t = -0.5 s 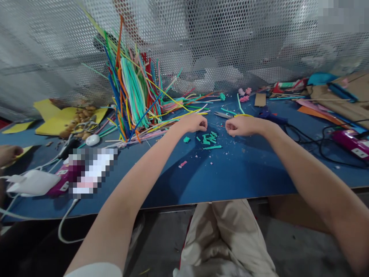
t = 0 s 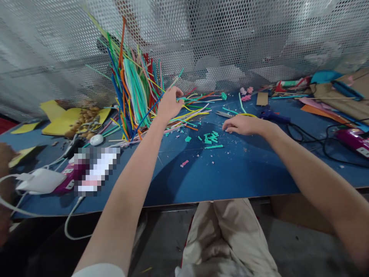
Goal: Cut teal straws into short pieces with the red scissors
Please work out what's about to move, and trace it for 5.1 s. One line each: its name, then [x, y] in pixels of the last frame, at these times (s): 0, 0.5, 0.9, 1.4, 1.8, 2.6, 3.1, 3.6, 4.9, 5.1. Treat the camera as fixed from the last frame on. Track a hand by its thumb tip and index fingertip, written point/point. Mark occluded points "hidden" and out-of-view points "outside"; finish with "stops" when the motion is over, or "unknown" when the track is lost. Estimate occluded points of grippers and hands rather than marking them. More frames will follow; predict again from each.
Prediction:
tiny teal straw piece: hidden hidden hidden [206, 138] [202, 141] [202, 141] [199, 131] [201, 133] stops
left hand: [183, 100]/[183, 98] [196, 125]/[195, 124] [204, 124]/[203, 122] [203, 139]/[203, 138] [202, 144]/[202, 145] [201, 147]/[201, 149] [198, 133]/[196, 135] [197, 134]/[196, 137] [201, 136]/[199, 139] [202, 136]/[200, 138]
right hand: [229, 131]/[224, 132] [227, 133]/[223, 135] [219, 129]/[216, 131] [209, 139]/[209, 140] [207, 143]/[205, 145] [207, 147]/[204, 151] [205, 142]/[201, 142] [208, 136]/[211, 135] [207, 135]/[206, 137] [207, 135]/[206, 136]

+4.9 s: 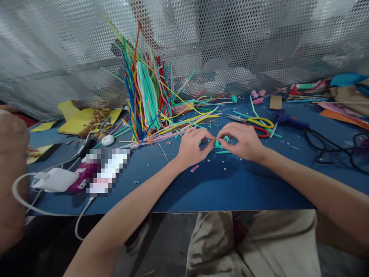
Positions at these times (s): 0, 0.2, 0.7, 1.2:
tiny teal straw piece: [216, 138] [216, 138] [206, 122] hidden
left hand: [215, 141]/[212, 143] [215, 140]/[213, 143] [202, 125]/[201, 123] [165, 122]/[164, 121]
right hand: [221, 140]/[220, 141] [221, 139]/[220, 141] [224, 136]/[221, 131] [227, 132]/[224, 128]

